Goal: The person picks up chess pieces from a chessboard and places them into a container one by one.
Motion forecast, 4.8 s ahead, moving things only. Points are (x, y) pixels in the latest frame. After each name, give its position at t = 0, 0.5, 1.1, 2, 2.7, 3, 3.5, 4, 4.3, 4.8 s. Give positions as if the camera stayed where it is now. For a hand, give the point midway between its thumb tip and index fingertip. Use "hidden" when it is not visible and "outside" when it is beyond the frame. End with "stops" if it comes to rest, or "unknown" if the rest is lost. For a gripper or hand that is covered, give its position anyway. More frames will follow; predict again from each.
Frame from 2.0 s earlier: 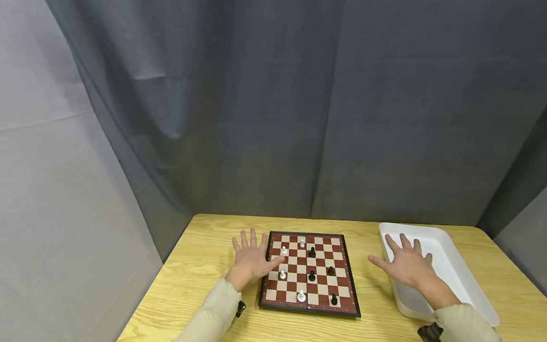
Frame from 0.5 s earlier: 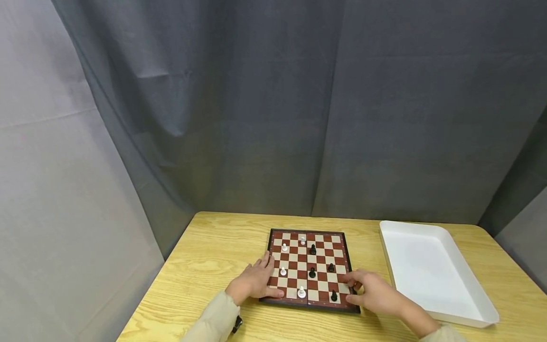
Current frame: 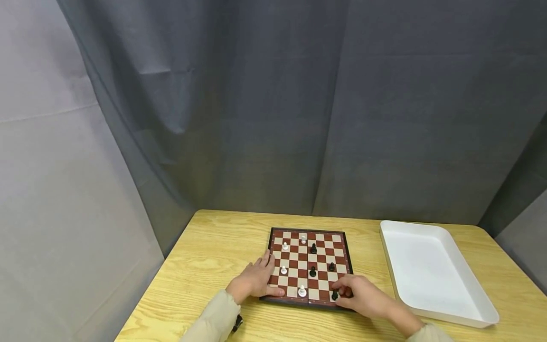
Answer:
black chess piece: (334, 295) (335, 295) (338, 287) (360, 263) (378, 255) (387, 253) (397, 252) (404, 253) (405, 253) (395, 256)
right hand: (337, 291) (336, 294) (340, 286) (361, 263) (378, 256) (387, 254) (396, 253) (403, 253) (405, 253) (407, 249)

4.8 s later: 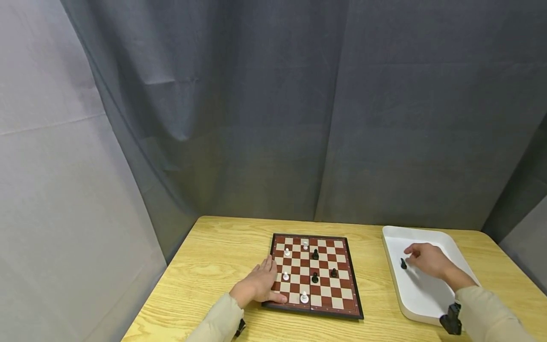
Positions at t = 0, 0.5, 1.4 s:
right hand: (410, 255) (398, 253) (352, 260)

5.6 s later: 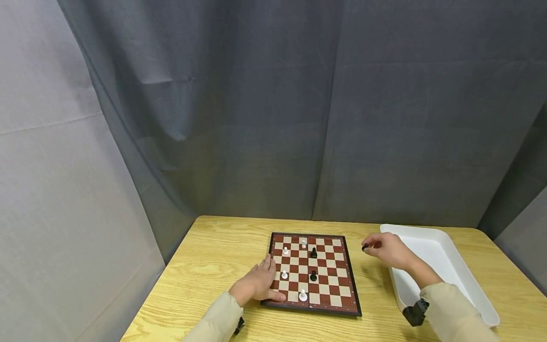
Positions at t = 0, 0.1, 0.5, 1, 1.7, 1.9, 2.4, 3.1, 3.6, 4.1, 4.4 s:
black chess piece: (365, 247) (369, 246) (378, 247) (390, 249) (405, 252) (406, 253) (408, 254) (405, 244) stops
right hand: (367, 246) (371, 246) (380, 246) (392, 248) (405, 252) (407, 253) (411, 252) (399, 252) (372, 253) (350, 260) unknown

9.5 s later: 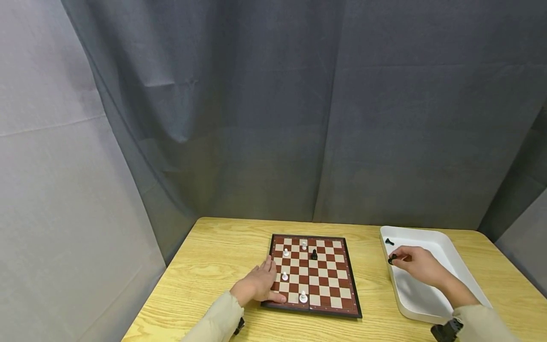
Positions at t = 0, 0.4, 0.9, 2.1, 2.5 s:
black chess piece: (392, 259) (407, 263) (415, 265) (407, 276) hidden
right hand: (394, 259) (408, 261) (417, 263) (393, 256) unknown

